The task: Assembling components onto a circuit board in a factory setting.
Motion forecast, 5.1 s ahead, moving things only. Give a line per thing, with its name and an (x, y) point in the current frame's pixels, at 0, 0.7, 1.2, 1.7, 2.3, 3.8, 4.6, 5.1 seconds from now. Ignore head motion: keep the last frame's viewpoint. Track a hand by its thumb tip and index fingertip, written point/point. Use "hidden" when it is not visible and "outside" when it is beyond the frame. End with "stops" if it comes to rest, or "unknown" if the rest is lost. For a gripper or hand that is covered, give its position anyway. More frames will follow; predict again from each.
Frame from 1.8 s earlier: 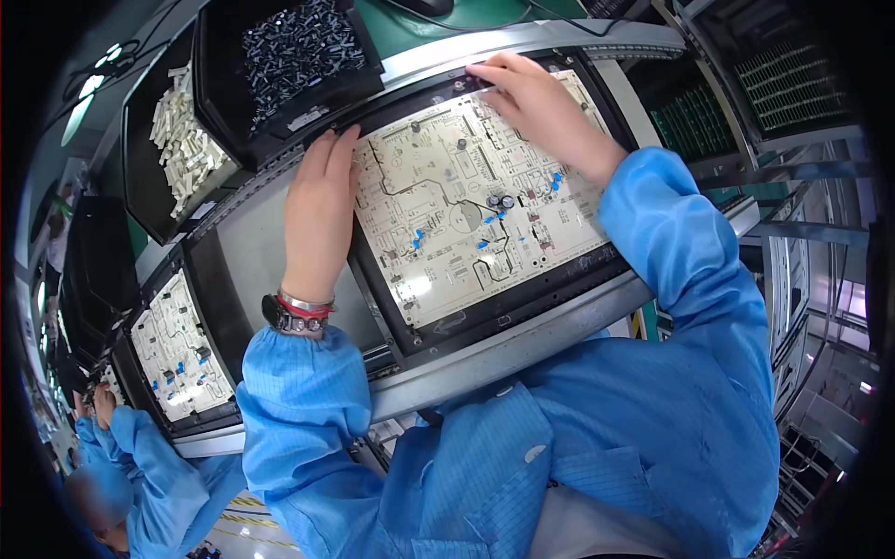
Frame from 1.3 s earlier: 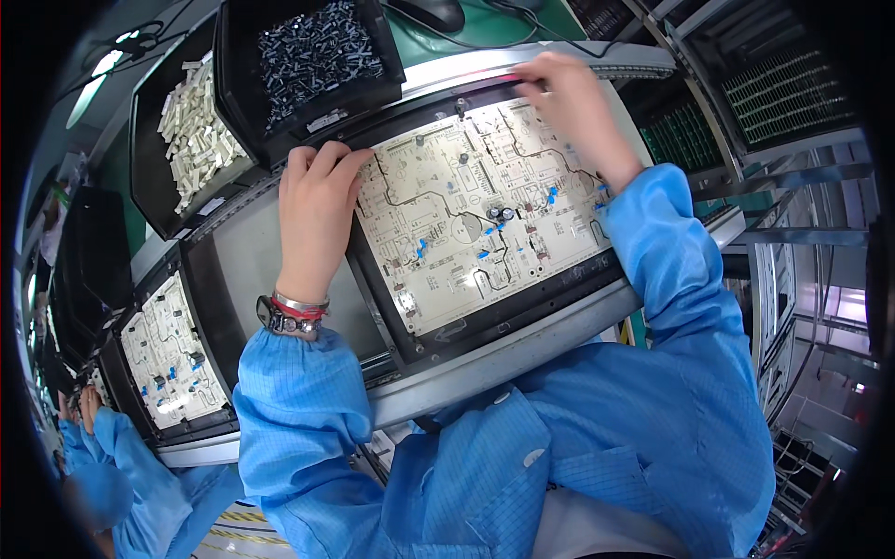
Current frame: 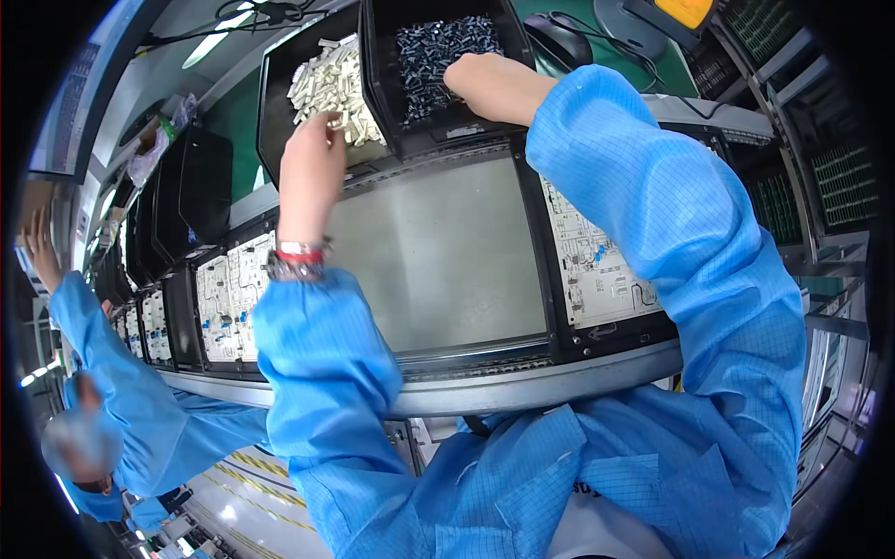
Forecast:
white plastic connector: hidden (363, 141) (462, 164) (549, 227) (553, 228) (614, 211) hidden hidden
small black component: hidden hidden hidden (602, 289) (602, 287) (584, 282) stops
left hand: (336, 130)/(334, 115) (365, 139)/(361, 138) (460, 175)/(467, 152) (549, 239)/(557, 216) (550, 239)/(563, 222) (606, 229)/(621, 200) (586, 205)/(602, 199) (389, 133)/(384, 124)
right hand: (475, 94)/(469, 93) (470, 103)/(468, 101) (510, 94)/(505, 88) (612, 291)/(611, 283) (614, 291)/(612, 281) (689, 215)/(686, 163) (504, 98)/(499, 85) (478, 89)/(479, 91)

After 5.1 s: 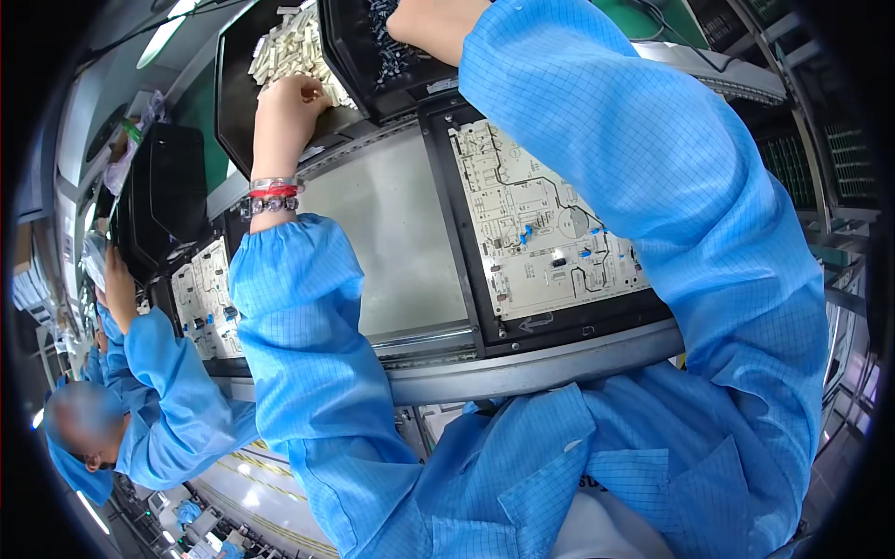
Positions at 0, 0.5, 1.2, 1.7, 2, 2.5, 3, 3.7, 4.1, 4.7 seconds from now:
cream circuit board: (559, 217) (559, 217) (559, 217) (559, 217) (559, 217) (559, 217) (559, 217) (559, 217) (559, 217) (524, 220)
black board carrier tray: (580, 319) (580, 319) (580, 319) (580, 319) (580, 319) (580, 319) (580, 319) (580, 319) (580, 319) (555, 308)
white plastic connector: (322, 95) (299, 98) (440, 115) (525, 138) (598, 146) (681, 160) (669, 161) (673, 171) hidden hidden
small black component: hidden hidden (671, 236) (658, 240) (648, 240) (630, 240) (630, 240) (630, 240) (630, 240) hidden
left hand: (323, 99)/(316, 90) (297, 97)/(291, 87) (407, 128)/(423, 78) (472, 140)/(520, 104) (555, 151)/(599, 123) (677, 177)/(684, 140) (663, 170)/(678, 133) (660, 170)/(687, 142) (663, 169)/(694, 150) (368, 465)/(349, 463)
right hand: (415, 32)/(420, 34) (488, 3)/(461, 1) (678, 241)/(676, 231) (670, 247)/(665, 232) (663, 252)/(651, 237) (778, 179)/(779, 159) (758, 175)/(753, 159) (744, 166)/(736, 149) (707, 157)/(694, 160) (677, 200)/(676, 198)

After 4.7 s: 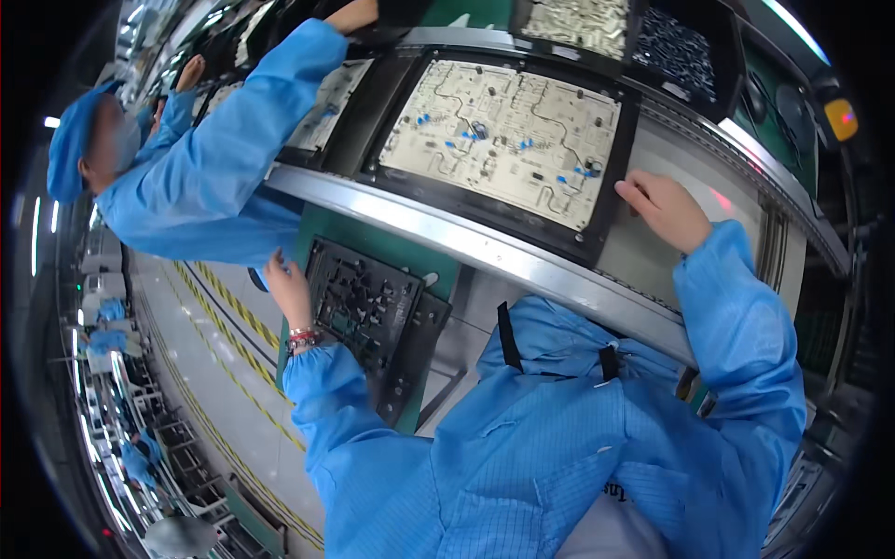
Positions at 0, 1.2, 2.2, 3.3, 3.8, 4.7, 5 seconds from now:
cream circuit board: (499, 140) (468, 105) stops
black board carrier tray: (482, 210) (409, 171) stops
black board carrier tray: (364, 310) (625, 333) (759, 265) (744, 277) (755, 288) (740, 314) (740, 314)
cream circuit board: hidden hidden hidden hidden (688, 505) (823, 254) (825, 214)
left hand: (289, 260)/(279, 250) (566, 337)/(558, 271) (672, 179)/(684, 193) (677, 175)/(676, 175) (672, 162)/(679, 170) (669, 202)/(683, 215) (667, 208)/(674, 207)
right hand: (624, 185)/(635, 199) (700, 406)/(716, 355) (817, 292)/(799, 291) (702, 524)/(704, 516) (639, 531)/(649, 517) (812, 331)/(816, 304) (817, 280)/(818, 257)

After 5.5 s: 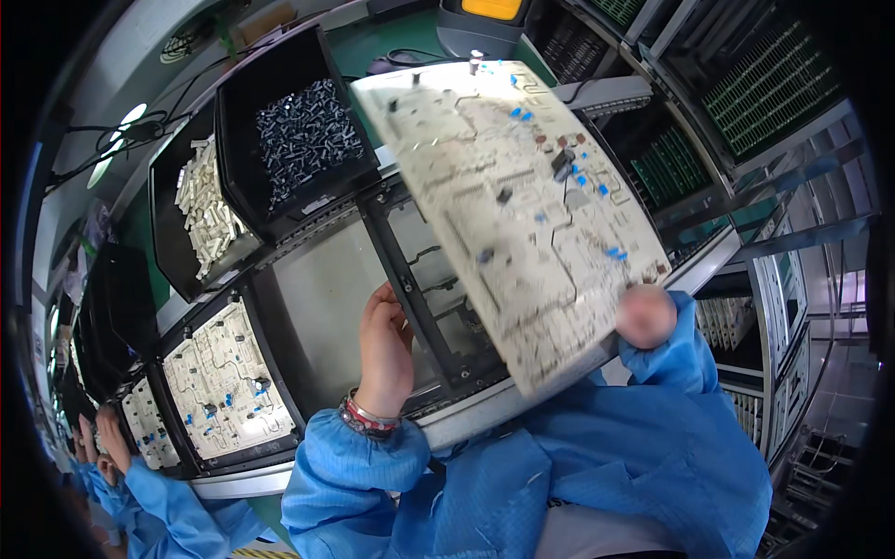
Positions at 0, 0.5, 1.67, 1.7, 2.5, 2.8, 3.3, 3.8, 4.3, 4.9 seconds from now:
cream circuit board: (520, 210) (493, 237) (523, 234) (520, 233) (494, 248) (480, 251) (472, 258) (465, 263) stops
left hand: (396, 306)/(401, 279) (365, 301)/(345, 262) (268, 295)/(307, 245) (259, 301)/(292, 249) (413, 355)/(415, 327) (417, 366)/(418, 336) (410, 379)/(410, 348) (406, 392)/(416, 360) (396, 389)/(410, 347) (396, 384)/(400, 347)
right hand: (628, 302)/(597, 239) (616, 343)/(587, 259) (660, 232)/(644, 200) (659, 234)/(645, 202) (622, 246)/(626, 214) (602, 262)/(601, 231) (605, 269)/(597, 246) (522, 335)/(518, 328) (607, 270)/(592, 253) (633, 267)/(607, 260)

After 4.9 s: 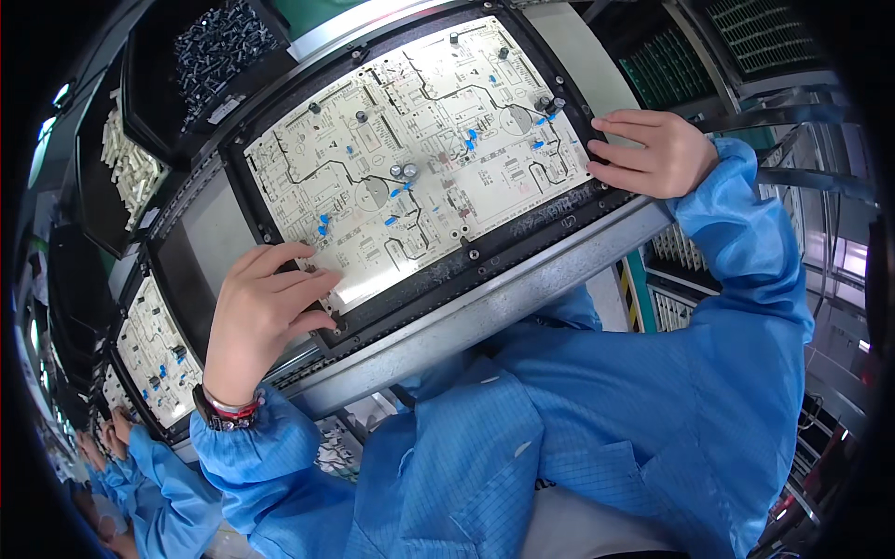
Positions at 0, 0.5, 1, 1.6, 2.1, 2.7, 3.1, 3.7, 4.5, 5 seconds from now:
white plastic connector: hidden hidden hidden hidden hidden hidden (175, 147) (163, 152) (145, 152) (349, 115)
small black component: hidden hidden hidden hidden hidden hidden hidden (418, 205) (434, 214) (434, 216)
left hand: (330, 326)/(328, 276) (305, 242)/(319, 204) (258, 165)/(260, 123) (252, 180)/(260, 146) (252, 226)/(234, 188) (219, 174)/(190, 131) (173, 155)/(169, 143) (162, 159)/(159, 157) (124, 178)/(131, 147) (342, 137)/(348, 81)
right hand: (632, 169)/(600, 157) (591, 163)/(575, 152) (376, 55)/(365, 41) (505, 5)/outside outside (271, 32)/(268, 34) (233, 41)/(238, 25) (440, 197)/(419, 188) (457, 206)/(446, 202) (457, 196)/(445, 195)

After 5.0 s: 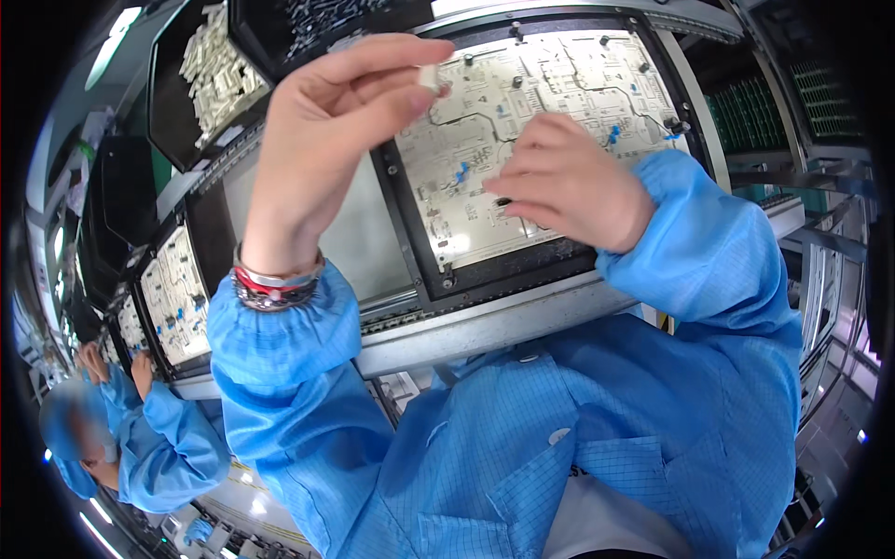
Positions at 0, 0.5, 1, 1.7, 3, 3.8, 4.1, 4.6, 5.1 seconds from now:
white plastic connector: (431, 78) (528, 103) hidden hidden hidden hidden hidden hidden hidden
white plastic connector: hidden hidden hidden (245, 70) (472, 97) (586, 81) (629, 94) (611, 90) (609, 92)
left hand: (420, 97)/(435, 46) (520, 132)/(534, 80) (520, 119)/(543, 84) (275, 42)/(289, 25) (448, 104)/(477, 74) (578, 83)/(577, 70) (630, 109)/(622, 87) (610, 104)/(614, 76) (604, 99)/(616, 77)
right hand: (519, 189)/(507, 185) (654, 54)/(647, 35) (663, 56)/(657, 35) outside (625, 168)/(618, 160) (648, 118)/(634, 99) (733, 88)/(724, 71) (710, 86)/(702, 77) (704, 84)/(695, 75)

